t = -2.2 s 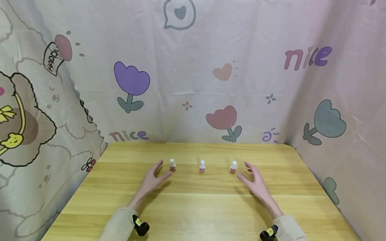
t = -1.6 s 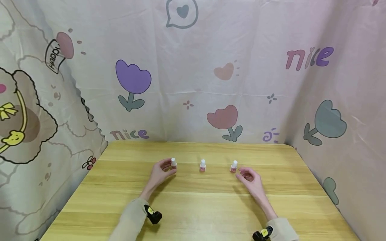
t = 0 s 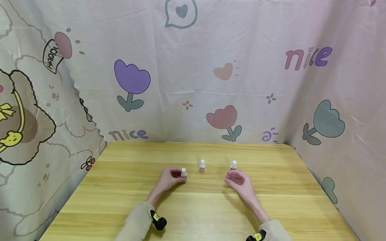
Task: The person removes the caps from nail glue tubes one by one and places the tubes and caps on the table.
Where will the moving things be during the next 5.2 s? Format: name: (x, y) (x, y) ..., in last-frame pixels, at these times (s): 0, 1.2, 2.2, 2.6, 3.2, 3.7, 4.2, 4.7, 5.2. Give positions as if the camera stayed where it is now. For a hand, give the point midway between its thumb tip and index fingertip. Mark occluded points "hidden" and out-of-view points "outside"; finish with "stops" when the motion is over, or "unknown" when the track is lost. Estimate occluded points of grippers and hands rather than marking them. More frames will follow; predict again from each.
small nail glue bottle with pink label: (184, 175) (197, 184) (201, 185) stops
white nail glue brush cap: (183, 171) (197, 179) (201, 181) stops
left hand: (182, 178) (195, 188) (199, 191) stops
right hand: (224, 179) (219, 182) (208, 184) (201, 184) (197, 184) stops

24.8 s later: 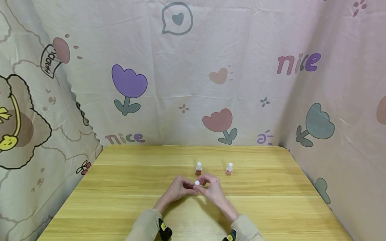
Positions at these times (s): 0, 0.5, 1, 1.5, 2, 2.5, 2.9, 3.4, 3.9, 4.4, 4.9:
white nail glue brush cap: (197, 183) (197, 183) (197, 183) (197, 182) (198, 181) (199, 180) (200, 179) (202, 177) (205, 175) stops
right hand: (191, 188) (191, 187) (191, 187) (192, 186) (193, 184) (193, 182) (194, 181) (197, 178) (201, 176) (203, 175) (204, 175)

